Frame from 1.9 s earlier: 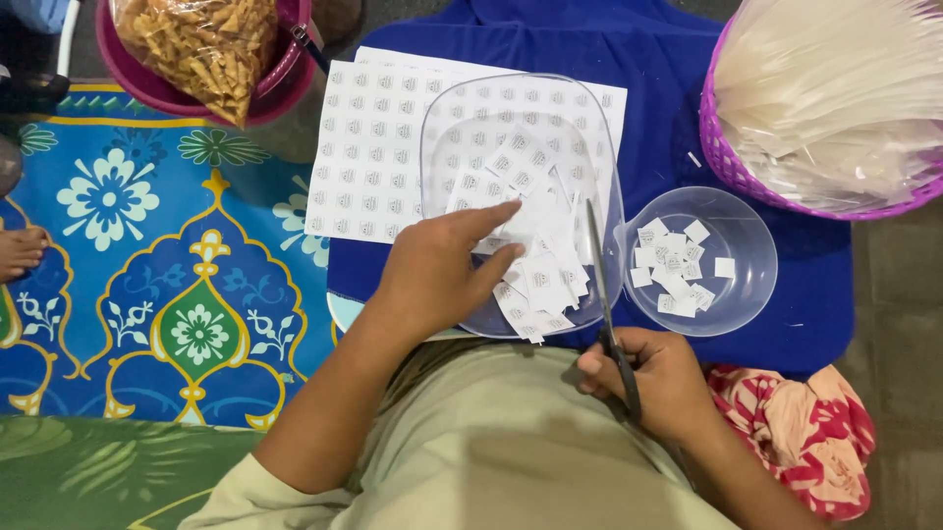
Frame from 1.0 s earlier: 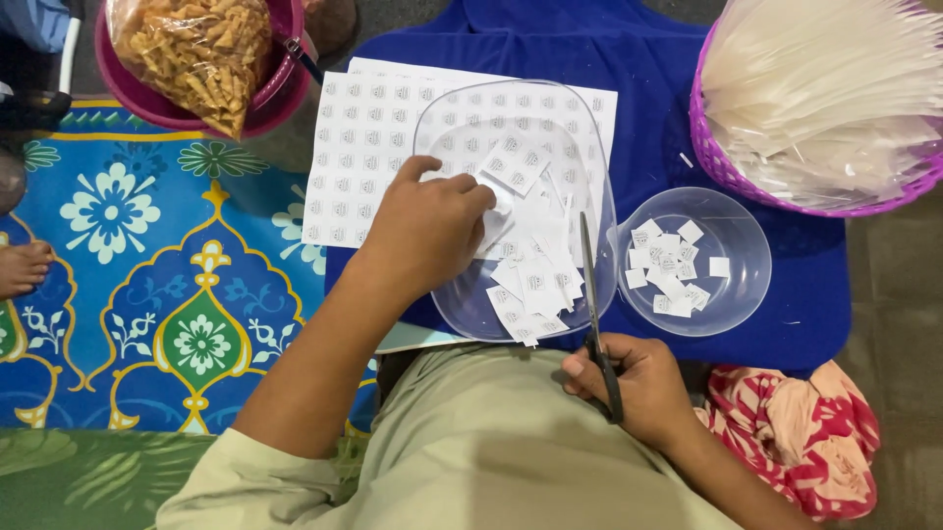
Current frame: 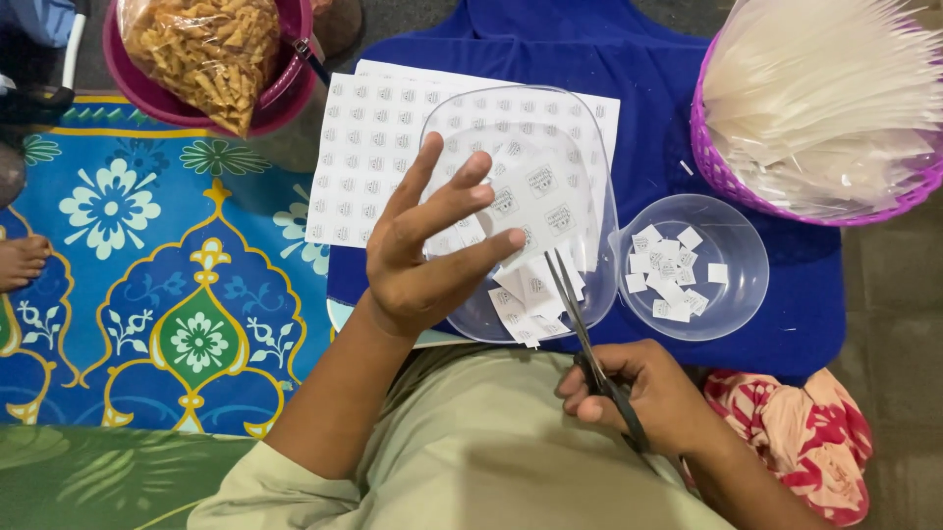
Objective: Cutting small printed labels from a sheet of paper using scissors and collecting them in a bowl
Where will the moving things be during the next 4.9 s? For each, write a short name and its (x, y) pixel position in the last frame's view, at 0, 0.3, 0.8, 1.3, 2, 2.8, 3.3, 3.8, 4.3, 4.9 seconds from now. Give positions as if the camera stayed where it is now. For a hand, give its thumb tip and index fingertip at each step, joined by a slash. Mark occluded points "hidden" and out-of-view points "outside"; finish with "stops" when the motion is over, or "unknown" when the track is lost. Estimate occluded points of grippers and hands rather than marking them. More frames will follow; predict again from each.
black-handled scissors: (586, 347) (589, 343) (593, 337) (587, 336) (587, 337) (583, 331) (577, 320) (606, 316) (624, 315) (624, 312)
four-label paper piece: (532, 211) (549, 225) (561, 228) (554, 232) (552, 237) (551, 242) (531, 247) (490, 218) hidden hidden
left hand: (521, 228)/(524, 237) (536, 251)/(541, 262) (500, 218)/(500, 182) (528, 258)/(532, 259) (529, 259)/(522, 282) (531, 264)/(521, 290) (527, 260)/(523, 276) (499, 244)/(478, 188) (535, 301)/(532, 276) (522, 265)/(525, 257)
right hand: (577, 416)/(570, 399) (571, 401)/(571, 391) (571, 389)/(573, 384) (565, 382)/(569, 382) (565, 394)/(572, 385) (560, 384)/(570, 385) (559, 366)/(568, 377) (577, 366)/(575, 379) (589, 352)/(584, 365) (590, 352)/(586, 363)

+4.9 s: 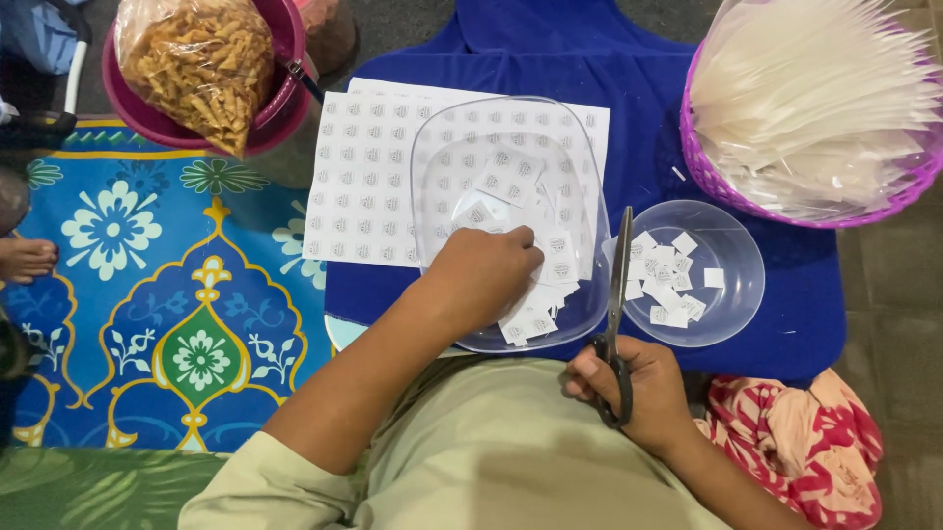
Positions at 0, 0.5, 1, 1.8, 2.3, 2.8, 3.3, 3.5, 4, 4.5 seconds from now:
black-handled scissors: (614, 321) (612, 322) (616, 315) (627, 267) (589, 332) (576, 342) stops
six-label paper piece: (526, 319) (528, 324) (549, 344) (551, 275) (474, 202) (509, 212) (513, 216) (516, 225) (526, 238) (522, 243)
left hand: (514, 277)/(516, 269) (510, 364)/(498, 347) (522, 362)/(533, 355) (534, 305)/(524, 242) (475, 231)/(474, 265) (504, 242)/(512, 259) (510, 247)/(517, 261) (514, 253)/(520, 266) (522, 262)/(525, 281) (515, 264)/(512, 281)
right hand: (583, 362)/(579, 372) (579, 361)/(573, 372) (584, 366)/(582, 364) (574, 313)/(581, 309) (570, 395)/(568, 382) (561, 403)/(564, 391) (564, 401)/(568, 390) (564, 400)/(568, 390) (561, 402)/(568, 392) (558, 400)/(569, 398)

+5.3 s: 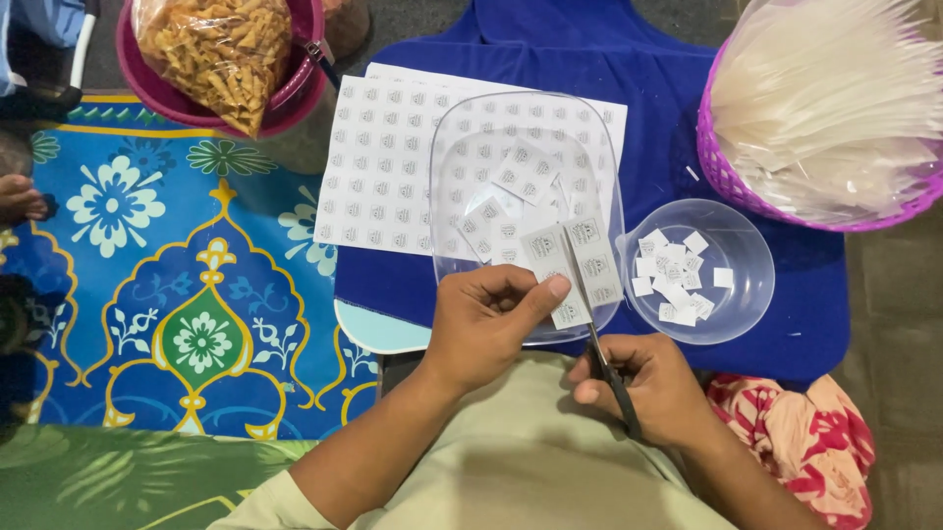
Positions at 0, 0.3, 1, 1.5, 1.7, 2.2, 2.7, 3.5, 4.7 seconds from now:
black-handled scissors: (594, 334) (593, 333) (590, 340) (610, 356) (609, 350) (601, 344) (602, 339) (600, 352) (670, 330)
six-label paper piece: (572, 271) (570, 271) (517, 253) (552, 261) (554, 261) (554, 262) (557, 261) (535, 248) hidden
left hand: (557, 290)/(550, 308) (557, 289)/(552, 306) (516, 268)/(518, 239) (532, 273)/(549, 252) (543, 277)/(557, 248) (545, 277)/(551, 243) (520, 284)/(508, 236) (511, 267)/(490, 222) (546, 262)/(569, 244)
right hand: (574, 396)/(578, 390) (575, 394)/(581, 390) (579, 397)/(582, 399) (605, 415)/(606, 403) (604, 412)/(605, 402) (591, 403)/(598, 404) (593, 397)/(599, 400) (594, 413)/(594, 401) (635, 381)/(640, 373)

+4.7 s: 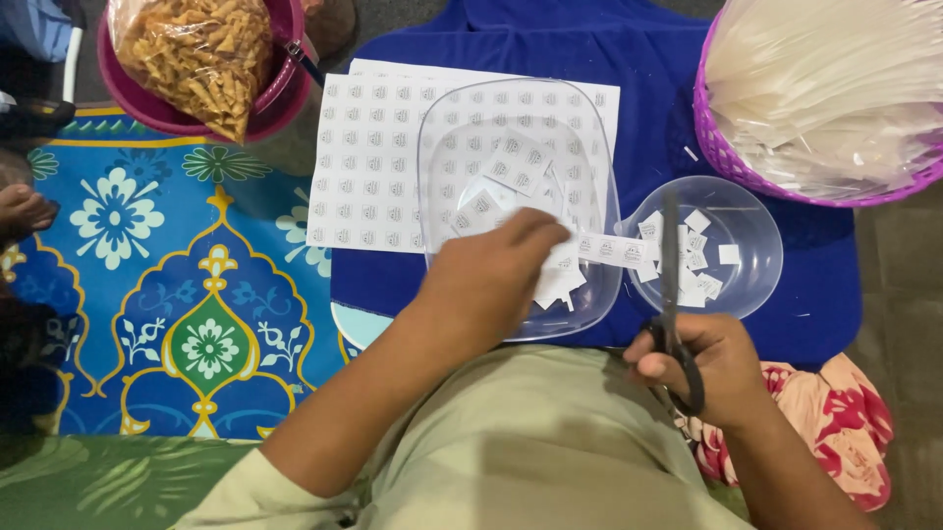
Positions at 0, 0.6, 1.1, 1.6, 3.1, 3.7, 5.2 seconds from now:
black-handled scissors: (669, 317) (685, 336) (568, 329) (565, 331) (555, 331) (591, 315) (625, 315)
three-label paper strip: (614, 250) (621, 231) (494, 189) (504, 209) (531, 227) hidden hidden
left hand: (537, 252)/(560, 233) (615, 241)/(627, 227) (470, 190)/(490, 169) (485, 211)/(502, 189) (490, 232)/(523, 190) (505, 239)/(498, 182) (516, 172)/(538, 124)
right hand: (634, 369)/(640, 361) (646, 400)/(645, 375) (549, 391)/(553, 386) (544, 390)/(551, 394) (540, 381)/(553, 396) (566, 369)/(563, 383) (585, 348)/(576, 360)

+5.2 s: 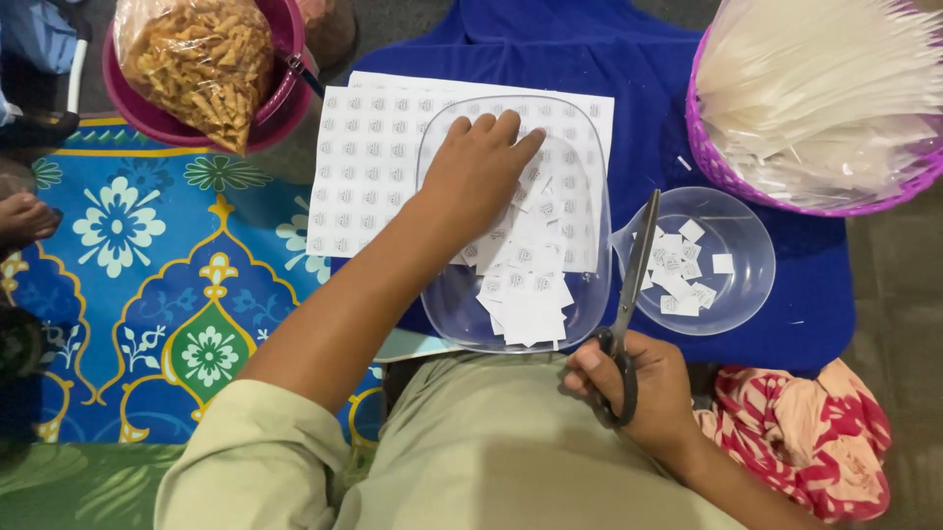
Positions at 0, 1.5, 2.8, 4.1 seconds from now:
black-handled scissors: (622, 318) (590, 340) (584, 348) (572, 328)
four-label paper piece: (523, 177) (518, 213) (558, 267) (525, 272)
left hand: (513, 177)/(535, 129) (503, 223)/(517, 169) (534, 260)/(528, 225) (521, 262)/(502, 241)
right hand: (582, 351)/(574, 364) (573, 400)/(575, 390) (561, 406)/(568, 397) (556, 382)/(565, 389)

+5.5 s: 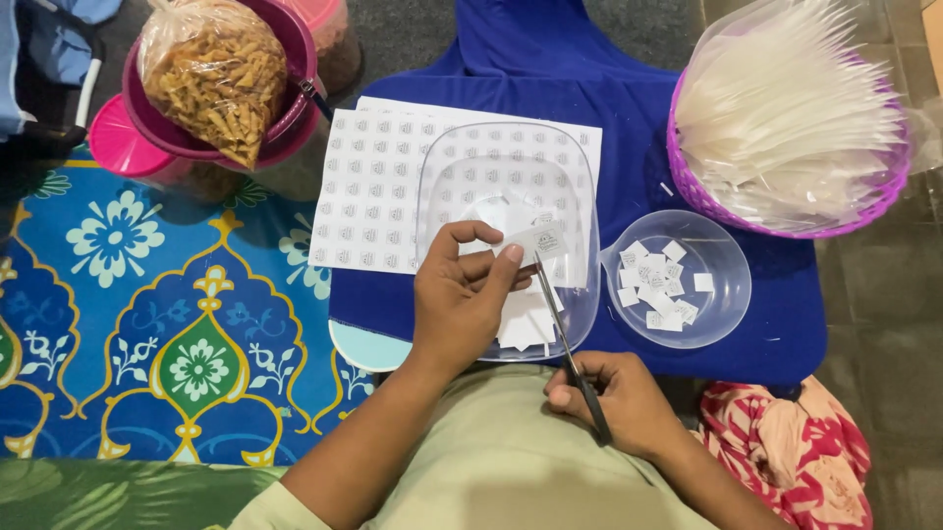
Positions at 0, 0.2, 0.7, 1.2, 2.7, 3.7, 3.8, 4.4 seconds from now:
black-handled scissors: (566, 347) (565, 346) (565, 343) (579, 341) (585, 344) (580, 356) (579, 355) (587, 358)
four-label paper piece: (532, 246) (532, 254) (521, 266) hidden hidden hidden hidden hidden
four-label paper piece: hidden hidden hidden (512, 275) (512, 259) (501, 224) (513, 231) (518, 236)
left hand: (516, 262)/(497, 242) (519, 267)/(501, 247) (525, 276)/(509, 257) (489, 254)/(485, 233) (499, 258)/(484, 247) (487, 220)/(481, 204) (501, 231)/(497, 214) (492, 242)/(502, 213)
right hand: (548, 400)/(555, 401) (546, 398)/(555, 402) (545, 395)/(556, 401) (556, 383)/(561, 392) (559, 382)/(565, 394) (567, 425)/(567, 403) (567, 425)/(566, 403) (571, 413)/(572, 403)

